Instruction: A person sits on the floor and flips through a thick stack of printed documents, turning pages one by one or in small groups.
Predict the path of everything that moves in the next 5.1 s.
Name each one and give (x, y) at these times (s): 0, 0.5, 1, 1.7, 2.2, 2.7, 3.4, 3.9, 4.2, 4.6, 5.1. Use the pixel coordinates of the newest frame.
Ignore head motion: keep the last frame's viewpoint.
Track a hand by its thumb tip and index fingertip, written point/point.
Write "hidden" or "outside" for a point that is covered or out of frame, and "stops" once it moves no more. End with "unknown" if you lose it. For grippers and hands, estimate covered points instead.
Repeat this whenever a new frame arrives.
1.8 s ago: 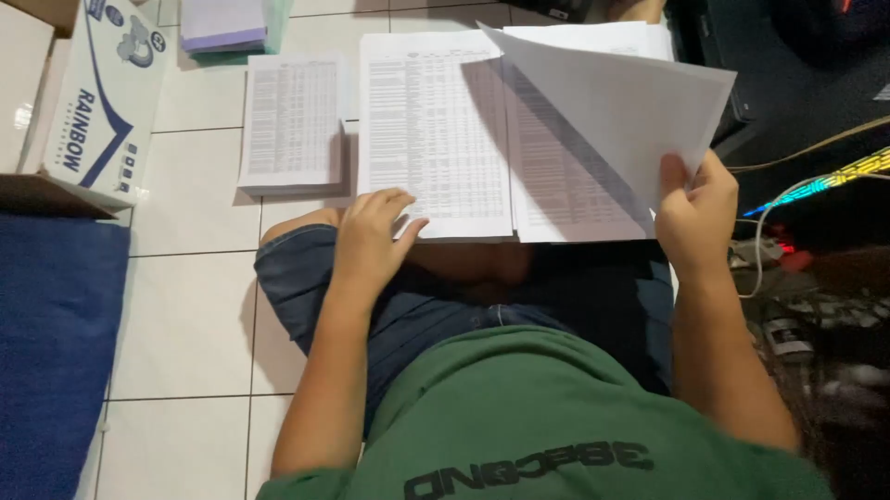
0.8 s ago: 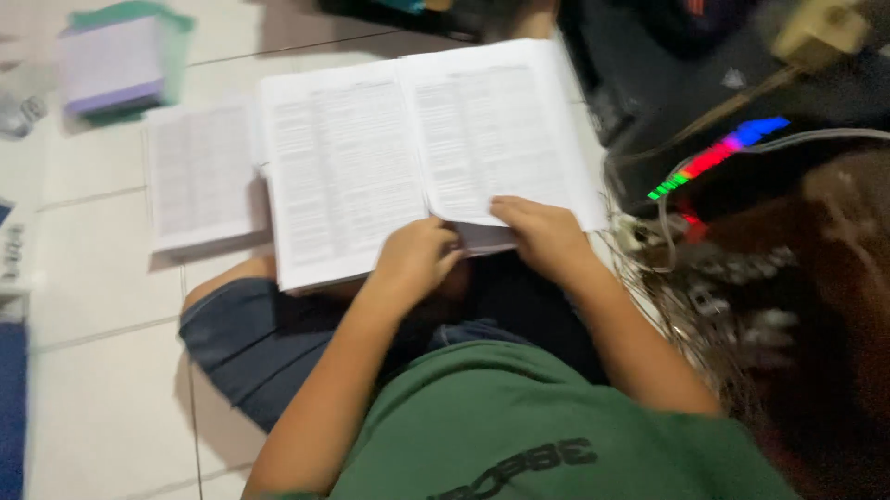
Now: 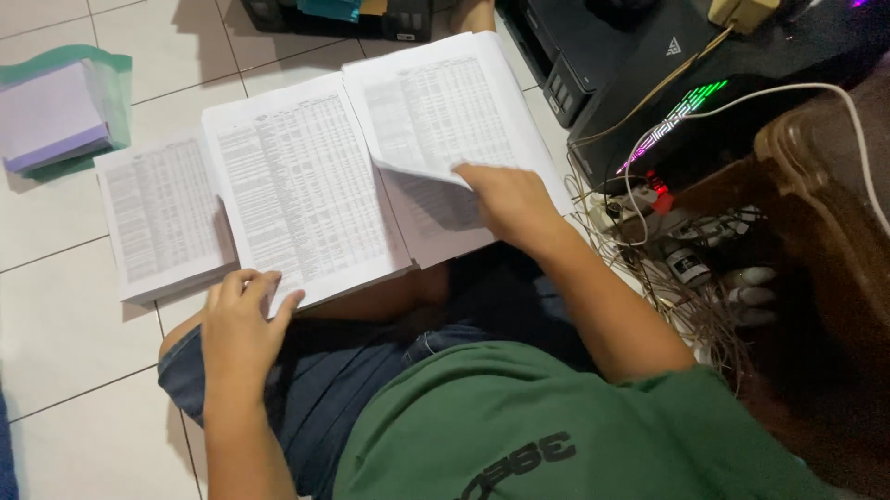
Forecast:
bunch of printed sheets: (438, 118) (289, 192) (368, 129) (433, 138) (297, 139) (292, 164) (437, 141) (426, 97) (299, 142) (291, 167) (408, 113)
left hand: (298, 297)/(276, 280) (281, 311)/(281, 303) (353, 232)/(351, 215) (427, 239)/(432, 240) (312, 300)/(294, 280) (265, 251)/(271, 236) (429, 244)/(425, 256) (308, 268)/(287, 256) (307, 298)/(296, 283) (282, 260)/(284, 246) (446, 249)/(431, 255)
right hand: (481, 183)/(450, 178) (309, 276)/(300, 267) (407, 140)/(427, 143) (503, 240)/(456, 205) (337, 188)/(310, 177) (342, 228)/(340, 224) (511, 221)/(458, 200) (472, 127)/(479, 139) (330, 231)/(308, 219) (334, 245)/(324, 231) (470, 172)/(460, 130)

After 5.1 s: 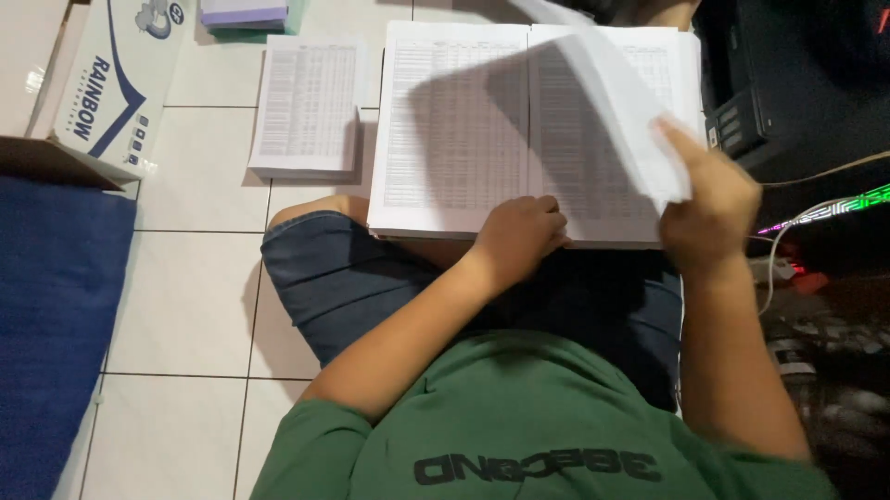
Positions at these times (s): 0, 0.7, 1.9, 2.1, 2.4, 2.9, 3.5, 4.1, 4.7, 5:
bunch of printed sheets: (619, 90) (597, 123) (598, 88) (496, 72) (455, 118) (458, 122) (454, 117) (455, 116) (456, 120) (539, 75)
left hand: (568, 238)/(549, 239) (542, 236)/(544, 237) (420, 189)/(413, 182) (424, 236)/(416, 210) (403, 218)/(404, 216) (397, 214)/(404, 213) (400, 219)/(405, 215) (404, 203)/(377, 182) (376, 195)/(359, 165) (513, 190)/(512, 168)
right hand: (657, 171)/(662, 126) (631, 239)/(588, 196) (638, 172)/(636, 162) (513, 153)/(491, 129) (438, 210)/(439, 178) (429, 220)/(437, 179) (433, 224)/(430, 183) (447, 220)/(431, 183) (438, 227)/(433, 178) (581, 106)/(566, 112)

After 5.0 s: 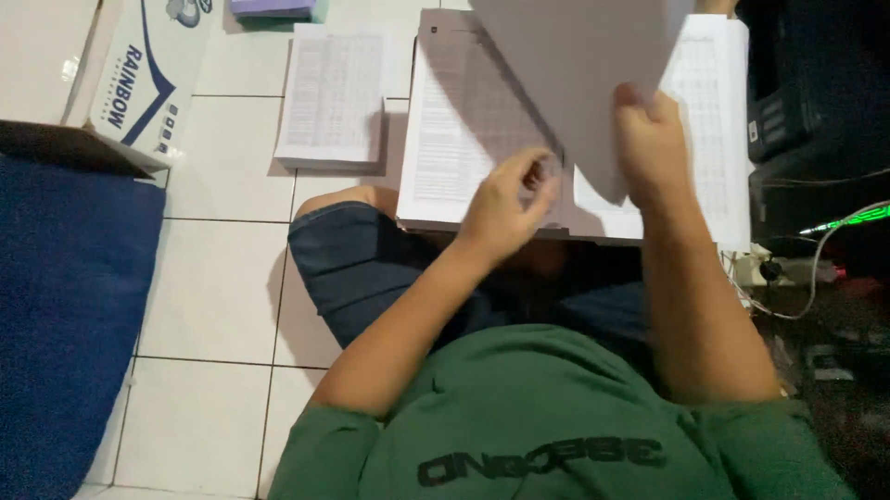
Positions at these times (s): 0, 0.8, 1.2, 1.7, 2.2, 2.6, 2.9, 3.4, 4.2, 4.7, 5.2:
bunch of printed sheets: (584, 62) (645, 116) (640, 96) (507, 73) (506, 92) (699, 75) (650, 116) (647, 111) (494, 98) (496, 108) (732, 47)
left hand: (552, 183)/(552, 160) (582, 219)/(578, 228) (583, 203)/(580, 198) (441, 217)/(433, 204) (491, 148)/(498, 119) (614, 239)/(595, 225) (593, 238)/(584, 225) (614, 206)/(609, 209) (431, 219)/(426, 203) (428, 199)/(431, 197) (621, 234)/(613, 194)
right hand: (628, 96)/(609, 102) (682, 237)/(637, 188) (685, 222)/(658, 175) (512, 169)/(490, 147) (555, 114)/(560, 123) (756, 142)/(751, 115) (688, 228)/(644, 194) (653, 233)/(636, 192) (495, 177)/(488, 179) (468, 202)/(478, 175) (828, 91)/(785, 96)

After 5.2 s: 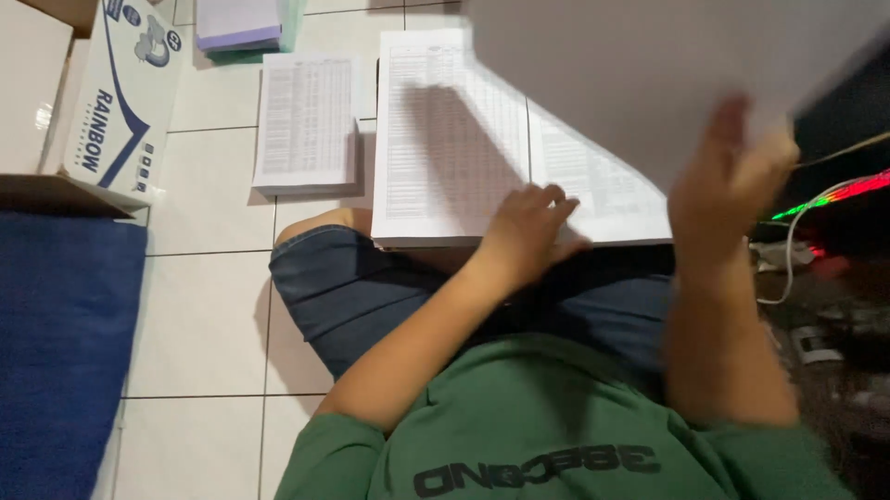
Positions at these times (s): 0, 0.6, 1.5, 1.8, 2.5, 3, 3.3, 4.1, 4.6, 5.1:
bunch of printed sheets: (654, 62) (594, 125) (450, 125) (461, 117) (600, 119) (595, 102) (593, 53) (453, 121) (611, 85) (595, 120)
left hand: (586, 242)/(574, 204) (553, 215)/(552, 238) (404, 235)/(403, 231) (407, 190)/(416, 185) (562, 225)/(557, 231) (538, 203)/(538, 201) (425, 229)/(413, 210) (437, 181)/(438, 168) (577, 238)/(555, 228) (554, 220)/(551, 230)
right hand: (742, 98)/(711, 103) (609, 242)/(592, 200) (451, 215)/(440, 197) (457, 200)/(451, 192) (640, 209)/(613, 187) (642, 213)/(613, 181) (620, 112)/(604, 103) (499, 145)/(508, 156) (666, 176)/(620, 143) (635, 236)/(598, 187)

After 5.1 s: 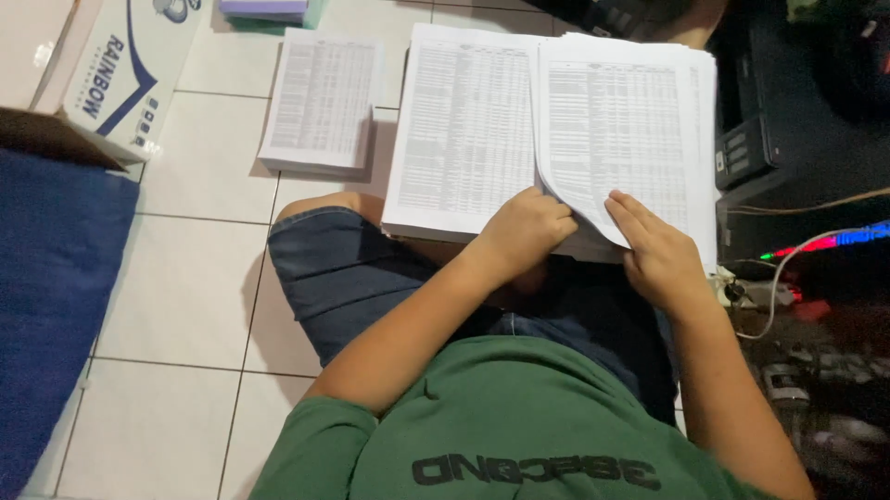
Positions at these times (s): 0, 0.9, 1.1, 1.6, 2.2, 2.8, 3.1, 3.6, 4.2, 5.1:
bunch of printed sheets: (615, 136) (464, 121) (474, 123) (733, 91) (616, 142) (615, 141) (612, 138) (610, 137) (491, 89) (700, 89)
left hand: (564, 228)/(560, 237) (407, 228)/(411, 218) (418, 207)/(422, 205) (588, 253)/(577, 227) (556, 241)/(557, 248) (554, 241)/(558, 240) (561, 227)/(561, 235) (572, 223)/(572, 224) (431, 232)/(427, 208) (581, 243)/(572, 225)
right hand: (638, 254)/(609, 202) (455, 204)/(447, 192) (460, 211)/(450, 186) (764, 170)/(749, 118) (648, 243)/(615, 209) (644, 248)/(610, 213) (640, 250)/(607, 211) (610, 244)/(604, 209) (502, 160)/(485, 144) (801, 113)/(817, 125)

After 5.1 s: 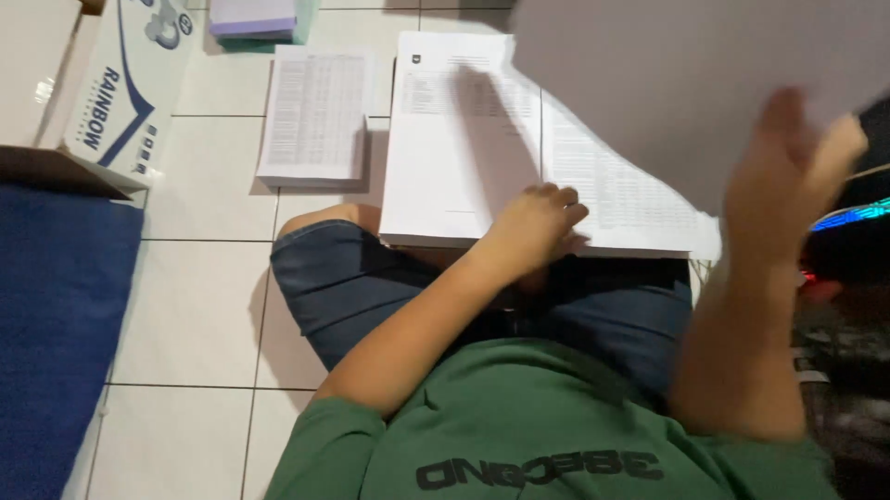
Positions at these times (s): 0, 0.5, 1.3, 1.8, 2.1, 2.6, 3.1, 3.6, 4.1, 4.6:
bunch of printed sheets: (688, 76) (611, 129) (475, 100) (462, 117) (470, 122) (731, 56) (620, 128) (616, 129) (504, 74) (458, 118)
left hand: (581, 240)/(570, 222) (577, 224)/(569, 233) (443, 239)/(428, 221) (431, 232)/(426, 224) (429, 215)/(426, 215) (589, 244)/(576, 221) (580, 250)/(570, 230) (587, 215)/(586, 219) (429, 241)/(423, 222) (409, 242)/(415, 242)
right hand: (793, 93)/(812, 104) (638, 251)/(606, 202) (489, 176)/(470, 163) (475, 204)/(460, 199) (456, 222)/(456, 189) (798, 92)/(808, 93) (660, 237)/(623, 199) (641, 251)/(617, 204) (534, 140)/(514, 119) (484, 203)/(468, 197)

